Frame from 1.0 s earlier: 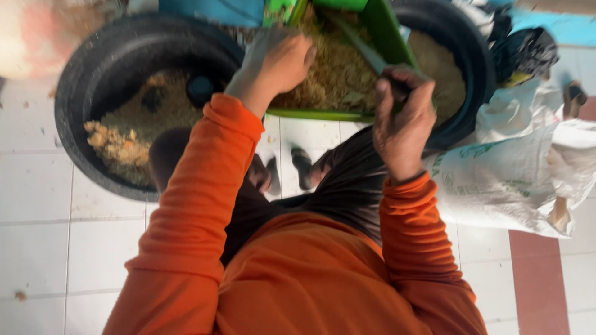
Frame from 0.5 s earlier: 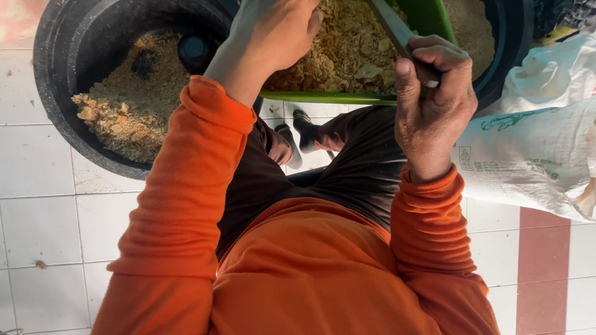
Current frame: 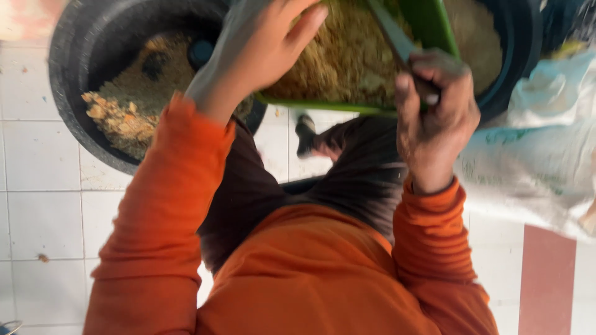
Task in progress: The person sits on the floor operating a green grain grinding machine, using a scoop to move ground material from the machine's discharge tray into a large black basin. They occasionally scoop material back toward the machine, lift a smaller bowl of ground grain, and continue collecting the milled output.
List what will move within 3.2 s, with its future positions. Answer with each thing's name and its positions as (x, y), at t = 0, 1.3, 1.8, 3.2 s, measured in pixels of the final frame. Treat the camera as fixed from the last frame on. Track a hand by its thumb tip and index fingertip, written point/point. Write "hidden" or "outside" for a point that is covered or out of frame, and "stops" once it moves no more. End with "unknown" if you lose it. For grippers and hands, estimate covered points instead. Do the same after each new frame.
long wooden spatula: (396, 37) (387, 27) (385, 28) (399, 29)
left hand: (312, 14)/outside (230, 183)/(227, 191) (227, 185)/(226, 191) (292, 153)/(294, 148)
right hand: (402, 72)/(421, 75) (397, 84)/(421, 77) (398, 84)/(419, 77) (424, 77)/(440, 71)

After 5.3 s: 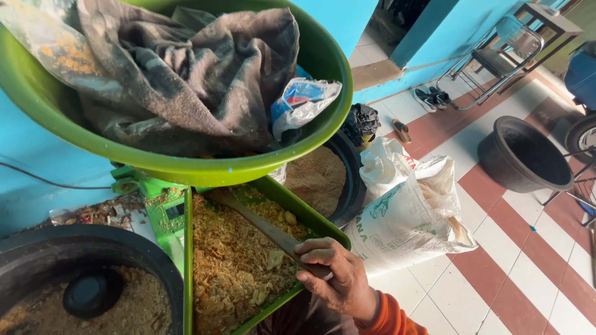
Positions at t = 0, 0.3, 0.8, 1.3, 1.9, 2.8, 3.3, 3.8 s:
long wooden spatula: (269, 230) (270, 232) (265, 229) (276, 249) (348, 258) (345, 251) (314, 238) (319, 249)
left hand: (222, 330)/(221, 333) (237, 332)/outside (229, 313)/(228, 314) outside (217, 254)/(220, 256) (224, 236)/(225, 216) (222, 245)/(204, 240) (217, 250)/(212, 236)
right hand: (299, 277)/(309, 258) (302, 276)/(312, 259) (292, 261)/(297, 249) (303, 273)/(306, 269) (379, 272)/(385, 264) (386, 262)/(395, 255) (349, 256)/(357, 252) (359, 261)/(365, 255)

